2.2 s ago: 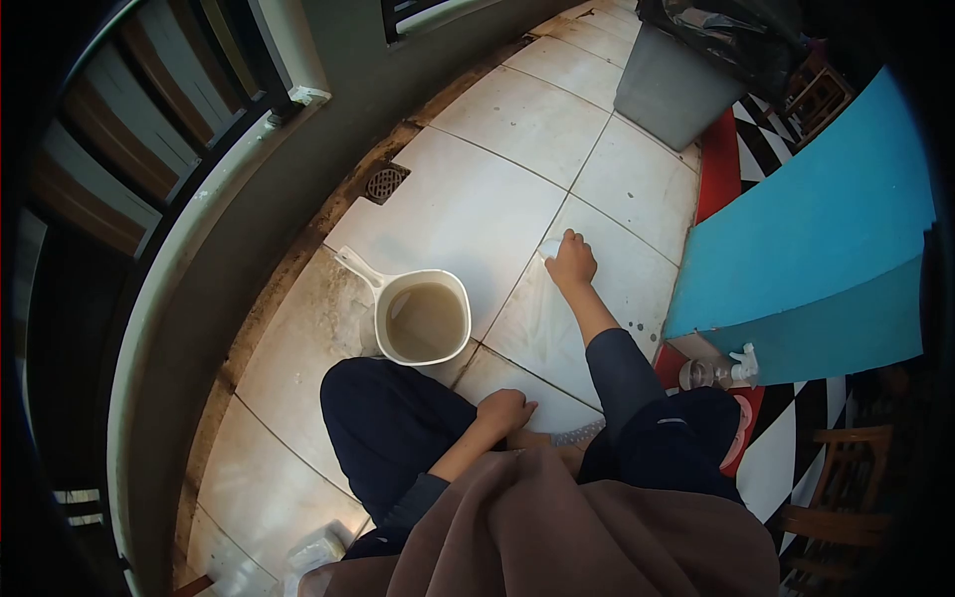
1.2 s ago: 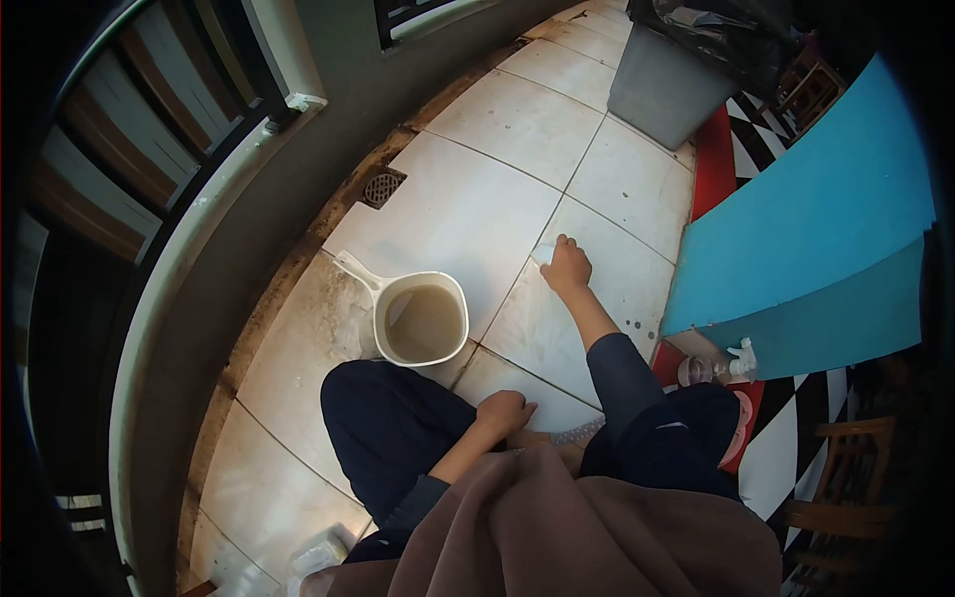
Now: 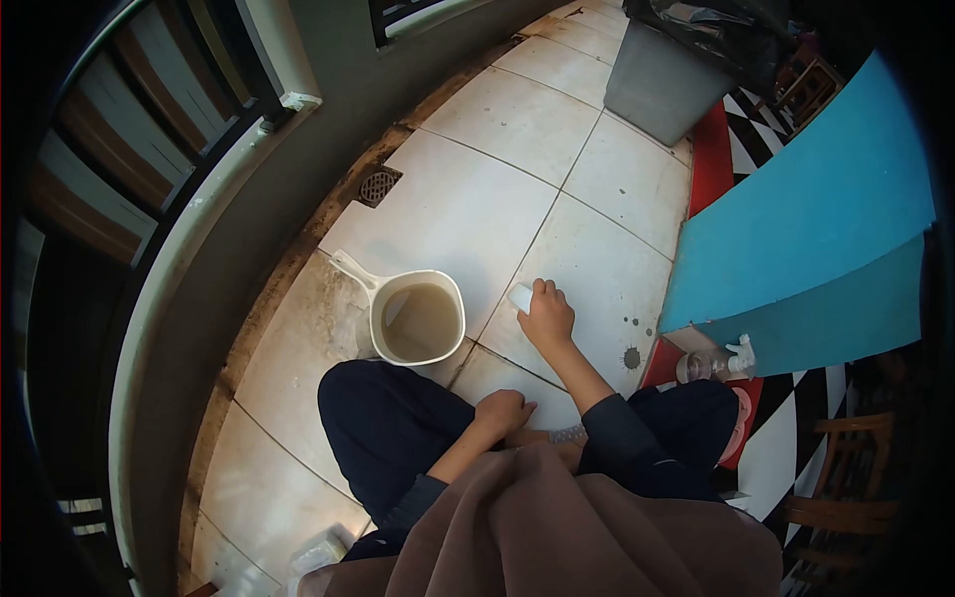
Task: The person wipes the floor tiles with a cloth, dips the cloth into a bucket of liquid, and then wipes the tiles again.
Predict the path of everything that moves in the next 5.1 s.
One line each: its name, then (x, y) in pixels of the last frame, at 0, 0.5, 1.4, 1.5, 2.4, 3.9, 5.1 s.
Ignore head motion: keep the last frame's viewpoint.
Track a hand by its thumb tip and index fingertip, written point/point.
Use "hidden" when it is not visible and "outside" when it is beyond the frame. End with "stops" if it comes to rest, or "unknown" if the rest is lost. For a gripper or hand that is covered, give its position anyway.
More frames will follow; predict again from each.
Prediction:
white sponge block: (524, 298) (527, 320) (539, 311) (542, 282) (547, 240) (553, 220) (560, 214)
right hand: (525, 313)/(537, 293) (530, 338)/(542, 315) (543, 327)/(553, 305) (545, 296)/(555, 275) (555, 252)/(558, 228) (558, 232)/(562, 210) (566, 227)/(572, 206)

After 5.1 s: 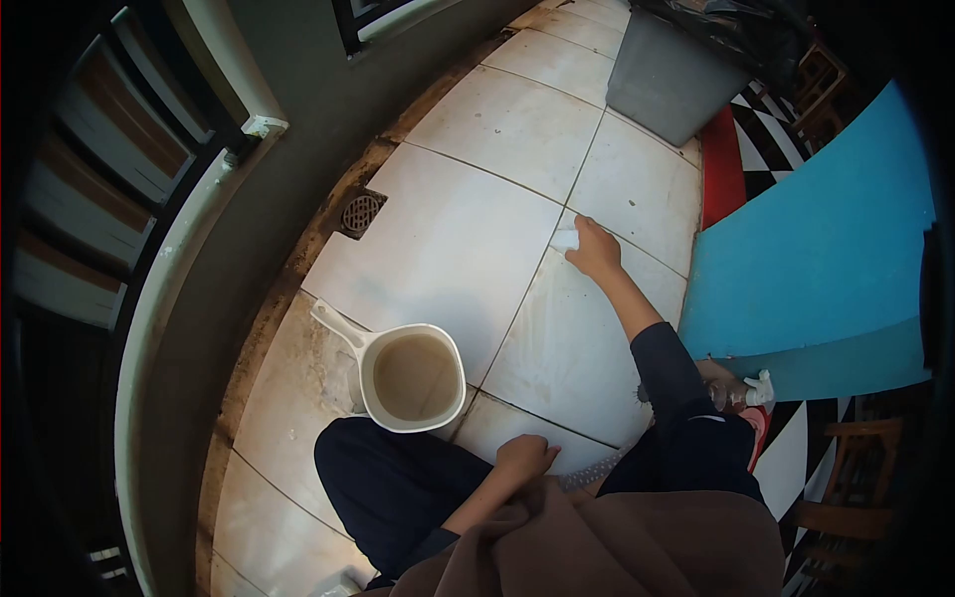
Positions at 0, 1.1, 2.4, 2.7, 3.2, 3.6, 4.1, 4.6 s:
white sponge block: (567, 239) (578, 211) (576, 215) (568, 238) (570, 241) (555, 284) (540, 308) (547, 361)
right hand: (574, 254)/(579, 229) (583, 224)/(587, 204) (582, 226)/(586, 205) (575, 252)/(578, 229) (577, 253)/(580, 230) (564, 294)/(566, 269) (549, 323)/(552, 295) (549, 375)/(564, 352)

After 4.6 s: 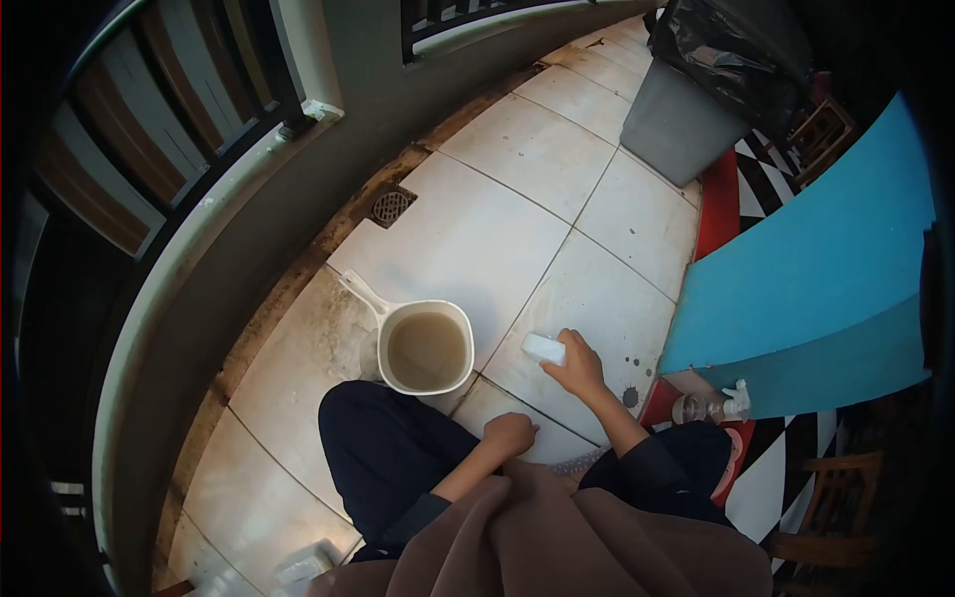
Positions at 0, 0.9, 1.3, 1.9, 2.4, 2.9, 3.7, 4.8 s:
white sponge block: (546, 349) (602, 377) stops
small white cloth: (358, 343) (358, 343) (342, 331) (421, 354) (415, 351) (414, 332) (421, 342) (413, 334)
left hand: (536, 429)/(521, 436) (462, 436)/(463, 428) (468, 405)/(470, 392) (493, 412)/(498, 412) stops
right hand: (546, 364)/(561, 345) (337, 359)/(331, 355) (347, 347)/(342, 346) (426, 349)/(423, 326) (425, 360)/(419, 338) (423, 336)/(420, 324) (421, 336)/(398, 321) (393, 311)/(407, 334)

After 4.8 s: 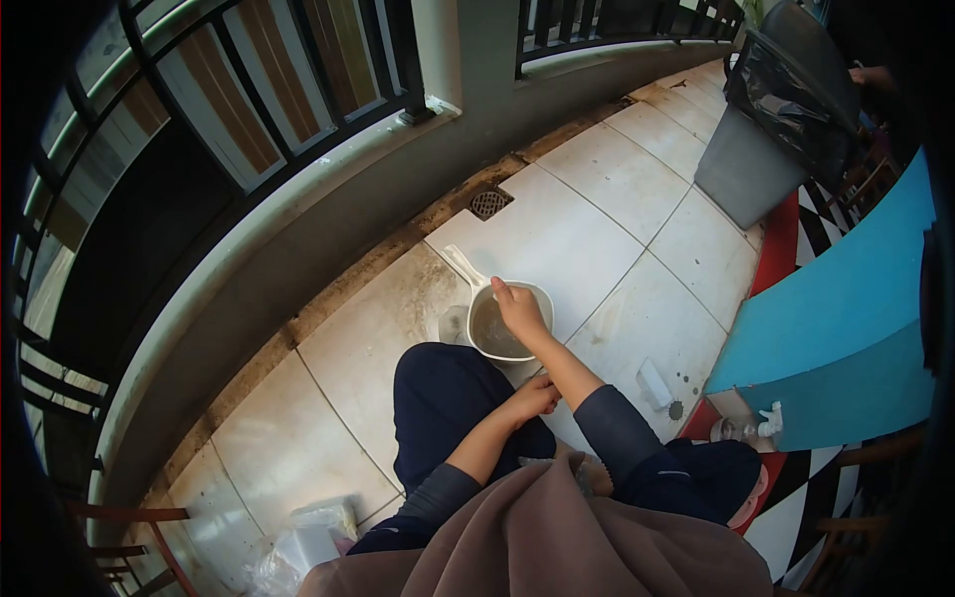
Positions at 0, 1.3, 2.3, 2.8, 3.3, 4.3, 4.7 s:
small white cloth: (504, 303) (606, 401) (590, 404) (627, 379) (675, 351) (640, 303) (627, 286)
left hand: (564, 389)/(566, 393) (596, 419)/(589, 392) (583, 400)/(580, 384) (584, 393)/(581, 382) (587, 392)/(587, 390) (599, 406)/(601, 407) (602, 408)/(601, 409)
right hand: (492, 279)/(496, 305) (607, 385)/(608, 389) (600, 396)/(598, 390) (634, 371)/(635, 368) (672, 354)/(676, 349) unknown

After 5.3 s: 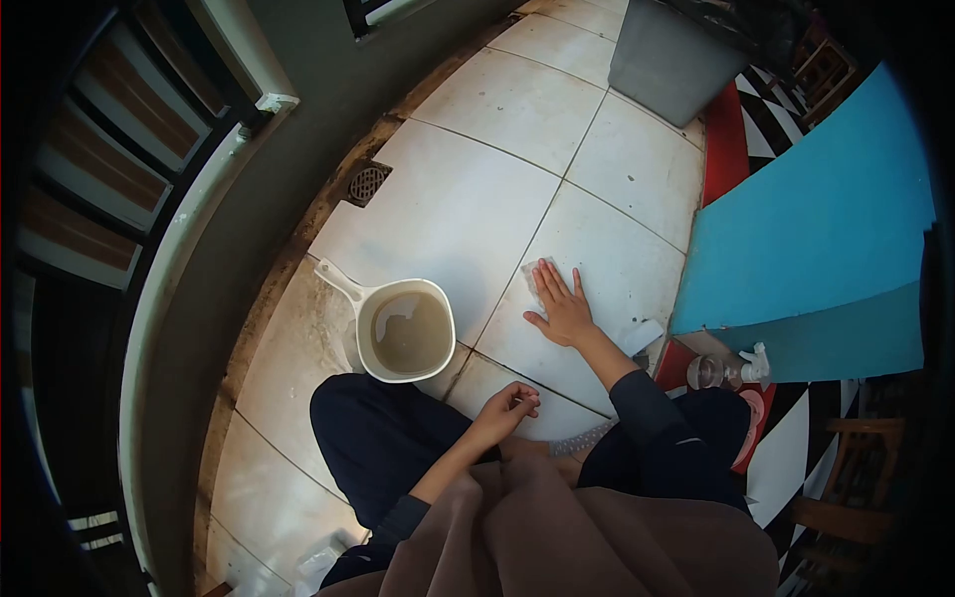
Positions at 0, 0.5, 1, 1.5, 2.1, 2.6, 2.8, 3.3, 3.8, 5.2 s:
small white cloth: (537, 275) (541, 261) (512, 326) (545, 239) (510, 310) (537, 258) (499, 323) (498, 318) (498, 314) (482, 345)
left hand: (534, 400)/(537, 395) (542, 397)/(544, 393) (534, 400)/(535, 397) (541, 397)/(542, 396) (535, 402)/(537, 397) (543, 394)/(542, 397) (541, 396)/(537, 402) (534, 397)/(529, 405) (542, 393)/(531, 406) (531, 398)/(523, 411)
right hand: (526, 313)/(537, 269) (526, 299)/(541, 255) (514, 370)/(516, 324) (530, 268)/(548, 234) (509, 348)/(513, 304) (527, 294)/(539, 252) (500, 367)/(501, 320) unknown

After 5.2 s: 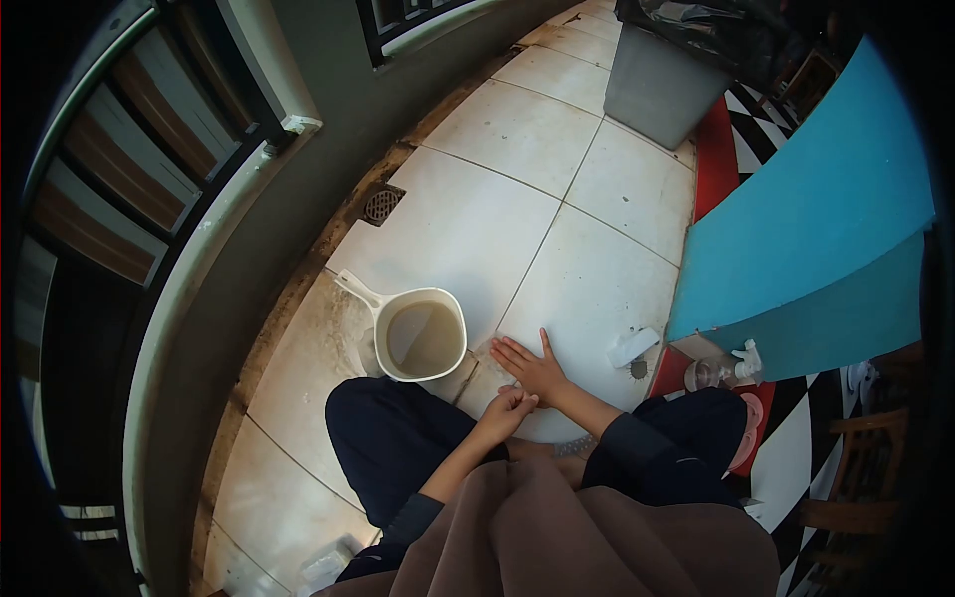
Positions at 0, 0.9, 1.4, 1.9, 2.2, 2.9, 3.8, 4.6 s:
small white cloth: (489, 352) (564, 208) (514, 310) (529, 290) (563, 227) (545, 295) (548, 273) (523, 299)
right hand: (506, 389)/(496, 349) (549, 226)/(566, 203) (515, 351)/(514, 308) (527, 322)/(531, 285) (553, 248)/(567, 222) (532, 338)/(546, 291) (534, 309)/(549, 272) (512, 335)/(523, 294)

